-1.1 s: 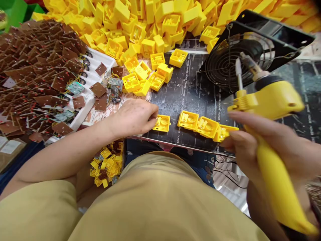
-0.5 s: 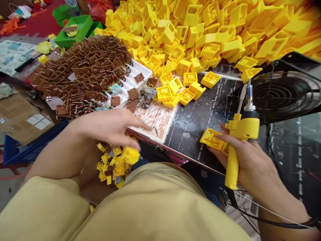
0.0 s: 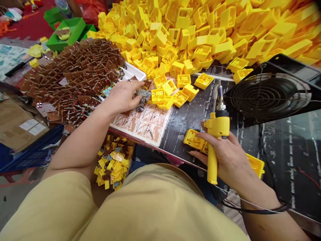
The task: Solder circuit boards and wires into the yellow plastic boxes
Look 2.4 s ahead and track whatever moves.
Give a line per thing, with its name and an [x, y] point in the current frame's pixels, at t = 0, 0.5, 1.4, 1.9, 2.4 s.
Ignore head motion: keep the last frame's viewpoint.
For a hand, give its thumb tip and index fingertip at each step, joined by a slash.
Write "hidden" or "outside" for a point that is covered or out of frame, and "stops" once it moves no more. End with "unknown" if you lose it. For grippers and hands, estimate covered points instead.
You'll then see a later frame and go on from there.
yellow soldering gun: [216, 133] [216, 131] hidden hidden [238, 175]
yellow plastic box: [205, 146] [206, 145] [217, 148] stops
left hand: [140, 96]/[145, 88] [142, 72]/[138, 76] [176, 130]/[177, 132] [180, 131]/[178, 131] [181, 127]/[179, 129]

